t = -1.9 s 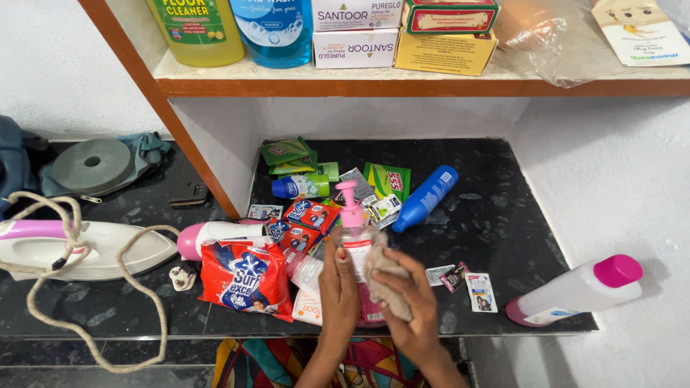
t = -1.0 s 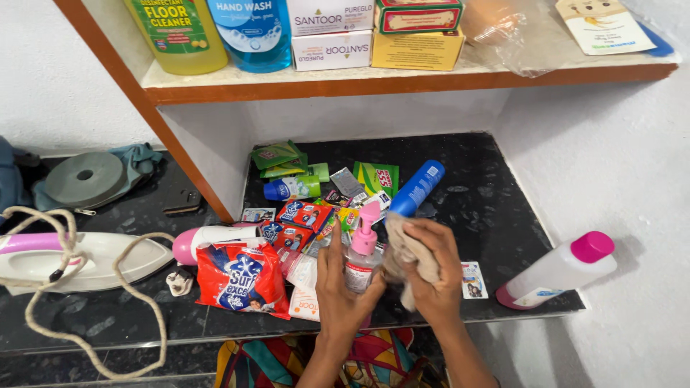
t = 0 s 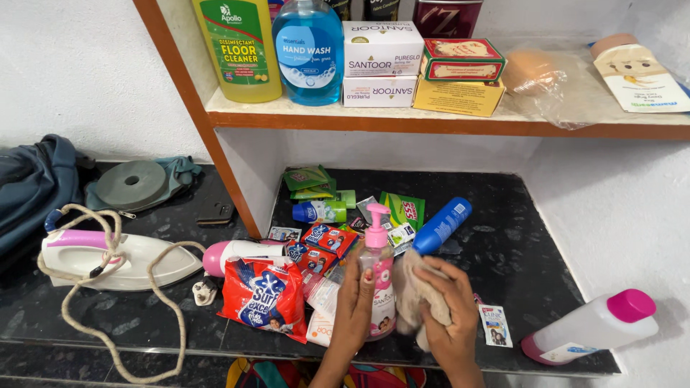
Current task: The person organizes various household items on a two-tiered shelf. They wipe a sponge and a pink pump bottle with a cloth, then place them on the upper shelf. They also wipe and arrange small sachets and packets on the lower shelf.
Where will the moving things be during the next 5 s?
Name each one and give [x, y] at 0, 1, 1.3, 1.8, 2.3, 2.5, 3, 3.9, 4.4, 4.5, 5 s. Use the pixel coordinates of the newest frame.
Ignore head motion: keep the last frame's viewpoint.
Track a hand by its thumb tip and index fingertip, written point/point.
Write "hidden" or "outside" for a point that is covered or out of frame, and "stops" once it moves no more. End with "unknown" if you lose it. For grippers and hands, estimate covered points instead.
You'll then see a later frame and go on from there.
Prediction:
clear pink pump bottle: [377, 280] [404, 287] [401, 280] [386, 287] [368, 280] [397, 298] [374, 274] [398, 301] [409, 314] [402, 304] [396, 307]
beige cloth: [418, 293] [429, 317] [423, 320] [413, 312] [408, 322] [427, 314] [393, 354] [421, 322] [441, 307] [430, 304] [424, 312]
left hand: [369, 270]/[365, 242] [399, 289]/[395, 253] [395, 279]/[391, 244] [379, 277]/[374, 245] [357, 269]/[352, 242] [391, 285]/[393, 260] [360, 267]/[363, 247] [382, 281]/[382, 261] [416, 310]/[399, 272] [407, 299]/[390, 263] [400, 302]/[387, 268]
right hand: [422, 303]/[417, 273] [427, 322]/[418, 306] [417, 326]/[411, 315] [411, 318]/[397, 293] [393, 346]/[384, 340] [425, 325]/[420, 304] [376, 367]/[374, 349] [410, 328]/[420, 297] [425, 300]/[431, 286] [414, 305]/[420, 290] [408, 307]/[412, 294]

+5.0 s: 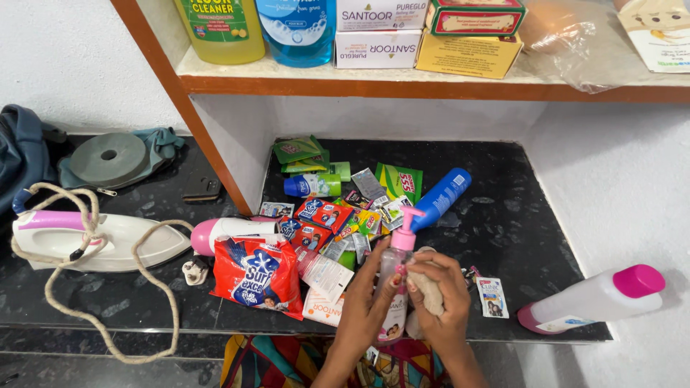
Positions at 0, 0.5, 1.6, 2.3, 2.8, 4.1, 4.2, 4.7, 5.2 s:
clear pink pump bottle: [395, 282] [393, 263] [371, 261] [366, 261] [366, 262] [358, 296] [358, 293] [363, 295] [368, 300]
beige cloth: [425, 287] [418, 283] [397, 275] [395, 291] [398, 298] [423, 248] stops
left hand: [399, 277]/[385, 242] [399, 279]/[391, 235] [357, 250]/[349, 221] [352, 244]/[351, 219] [344, 242]/[361, 244] [379, 306]/[351, 294] [376, 308]/[359, 290] [383, 307]/[354, 292] [388, 315]/[362, 301]
right hand: [407, 282]/[412, 269] [407, 273]/[413, 257] [390, 282]/[385, 264] [382, 304]/[388, 280] [385, 303]/[398, 283] [385, 263]/[362, 245] [384, 264]/[364, 246] [387, 268]/[369, 248] [418, 256]/[382, 237]

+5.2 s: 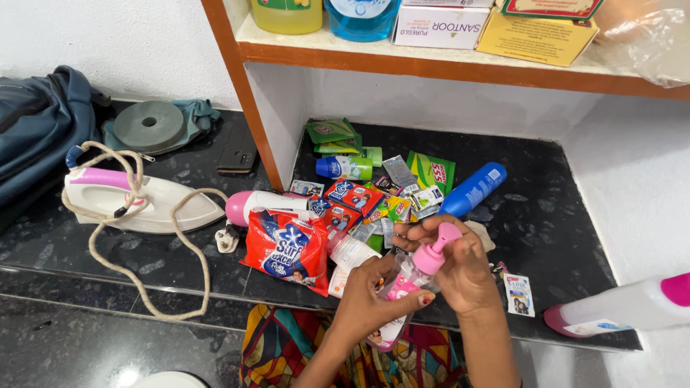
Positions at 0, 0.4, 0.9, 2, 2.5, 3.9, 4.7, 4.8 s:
clear pink pump bottle: [408, 285] [409, 274] [405, 277] [391, 287] [367, 301] [382, 307] [389, 294] [390, 297]
left hand: [426, 301]/[398, 286] [428, 292]/[390, 276] [426, 294]/[396, 262] [412, 292]/[402, 272] [378, 276]/[390, 296] [395, 284]/[406, 295] [411, 293]/[397, 279] [413, 296]/[403, 278]
right hand: [468, 244]/[427, 223] [454, 244]/[431, 217] [436, 234]/[441, 222] [447, 241]/[443, 206] [425, 251]/[412, 223] [434, 255]/[419, 228] [434, 243]/[428, 215] [434, 244]/[428, 218]

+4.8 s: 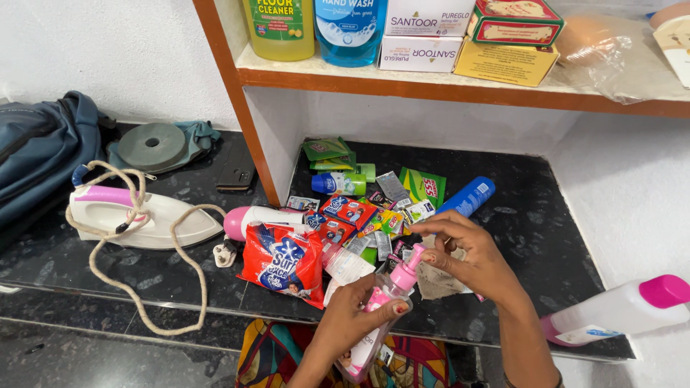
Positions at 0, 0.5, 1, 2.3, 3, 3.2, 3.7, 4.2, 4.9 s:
clear pink pump bottle: [382, 309] [383, 304] [377, 288] [369, 293] [364, 310] [366, 313] [371, 294] [379, 298] [374, 286]
left hand: [403, 308]/[395, 292] [408, 310]/[378, 295] [397, 302]/[370, 272] [388, 308]/[372, 270] [371, 293]/[384, 295] [376, 300]/[388, 296] [391, 301]/[370, 281] [398, 317]/[370, 281] [394, 300]/[367, 265]
right hand: [423, 257]/[417, 232] [425, 251]/[418, 233] [423, 255]/[418, 232] [424, 278]/[414, 252] [418, 263]/[400, 230] [408, 263]/[397, 234] [437, 246]/[420, 229] [419, 268]/[419, 251] [423, 267]/[411, 241]

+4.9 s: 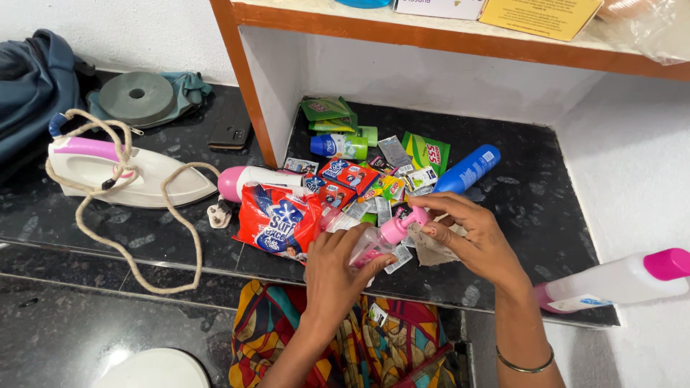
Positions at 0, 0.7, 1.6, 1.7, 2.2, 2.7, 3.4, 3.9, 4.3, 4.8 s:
clear pink pump bottle: [374, 248] [373, 264] [387, 229] [397, 220] [461, 210] [483, 184] outside outside outside outside
left hand: [394, 262]/[367, 226] [389, 270]/[378, 255] [398, 225]/[387, 202] [408, 218]/[396, 200] [490, 211]/[470, 180] [515, 170]/[489, 145] [645, 128]/[625, 98] [680, 85]/[667, 24] [625, 101]/[616, 23] [618, 106]/[615, 35]
right hand: [426, 228]/[415, 202] [430, 226]/[415, 197] [424, 249]/[420, 207] [420, 256]/[419, 207] [441, 239]/[469, 194] [450, 230]/[515, 175] outside outside outside outside

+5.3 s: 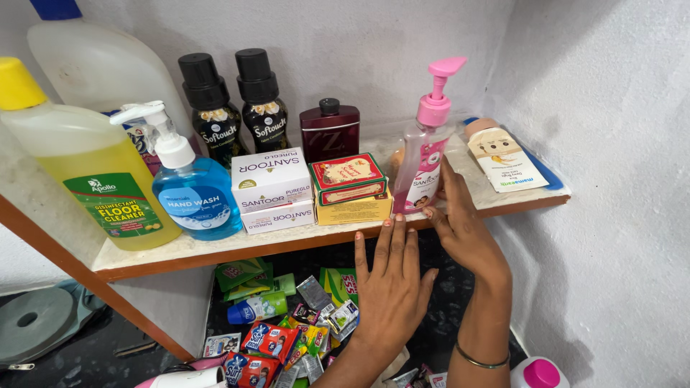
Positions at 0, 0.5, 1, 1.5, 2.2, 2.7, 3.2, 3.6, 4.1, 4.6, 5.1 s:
clear pink pump bottle: [423, 156] [425, 157] [424, 157] [426, 155] [428, 157] [434, 148] [424, 149] [429, 173] stops
left hand: [434, 273]/[410, 228] [432, 274]/[410, 234] [432, 272]/[410, 251] [428, 273]/[409, 260] [431, 268]/[409, 264] [430, 268]/[408, 265] [431, 270]/[410, 261] [431, 287]/[411, 274] outside/[367, 385] outside outside
right hand: [422, 208]/[443, 157] [423, 211]/[454, 159] [416, 208]/[452, 165] [417, 195]/[455, 153] [411, 177]/[444, 120] [418, 169]/[441, 116] [403, 167]/[441, 113] [430, 216]/[479, 172] [370, 333]/[376, 299] outside/[306, 371] [279, 374]/[278, 336]

